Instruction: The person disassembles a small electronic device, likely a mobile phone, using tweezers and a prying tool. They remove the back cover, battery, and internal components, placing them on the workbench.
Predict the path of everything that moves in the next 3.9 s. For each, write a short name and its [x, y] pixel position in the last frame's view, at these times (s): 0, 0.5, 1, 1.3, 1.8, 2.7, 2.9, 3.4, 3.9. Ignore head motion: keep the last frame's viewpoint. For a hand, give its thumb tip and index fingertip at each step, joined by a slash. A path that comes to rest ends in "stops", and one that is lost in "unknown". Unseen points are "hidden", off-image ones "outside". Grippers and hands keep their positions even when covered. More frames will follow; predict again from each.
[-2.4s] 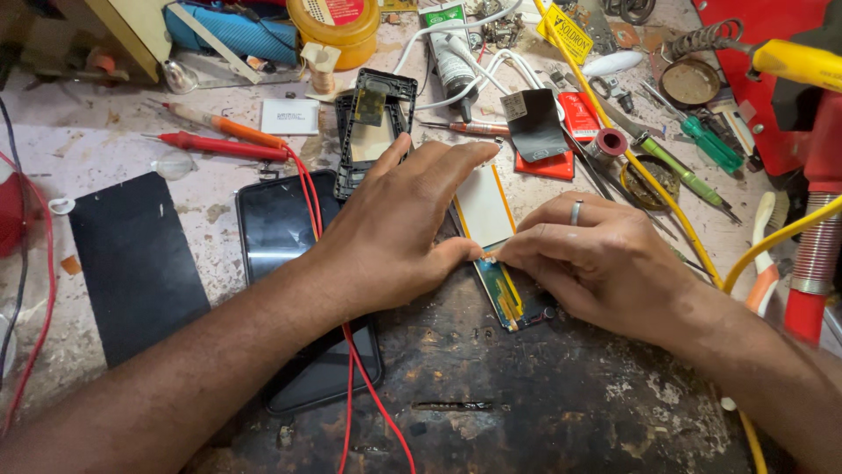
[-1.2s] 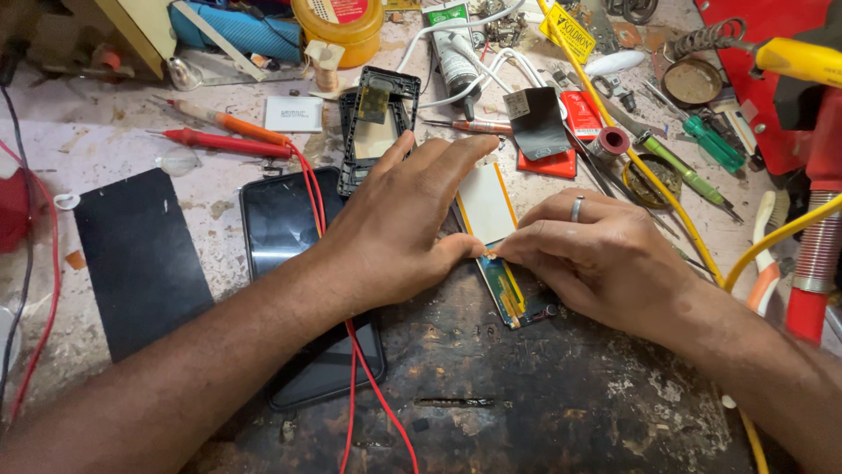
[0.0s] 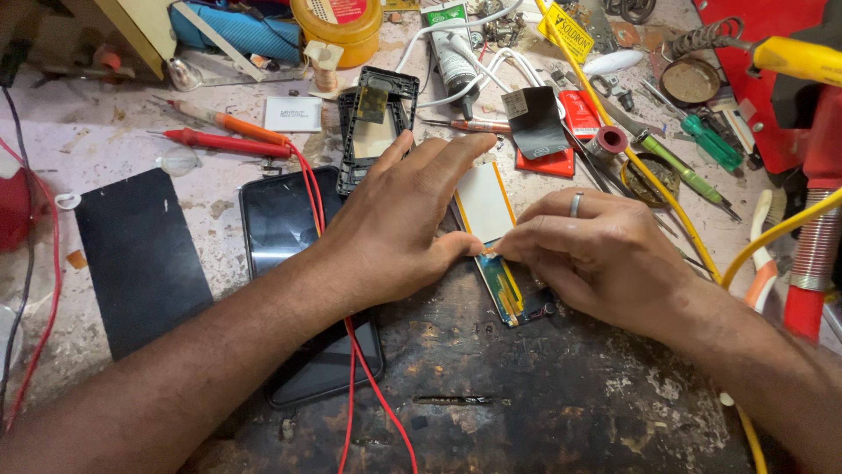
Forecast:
right hand: [515, 258]/[502, 244] [518, 260]/[503, 245] [509, 263]/[498, 251] [516, 261]/[506, 251] [540, 256]/[529, 241] stops

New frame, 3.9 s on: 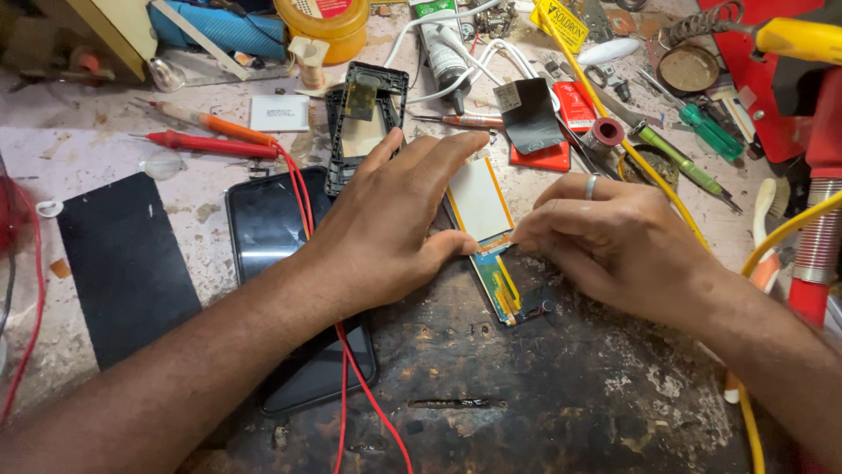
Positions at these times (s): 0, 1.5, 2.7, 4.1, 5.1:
phone circuit board with white display panel: [489, 241] [491, 242] [489, 245] [503, 253] [502, 254]
left hand: [472, 246]/[481, 132] [475, 247]/[485, 132] [459, 265]/[479, 174] [506, 313]/[482, 218] [501, 321]/[479, 222]
right hand: [533, 249]/[523, 237] [515, 250]/[509, 241] [543, 231]/[537, 220] [554, 270]/[549, 244] [538, 275]/[543, 261]

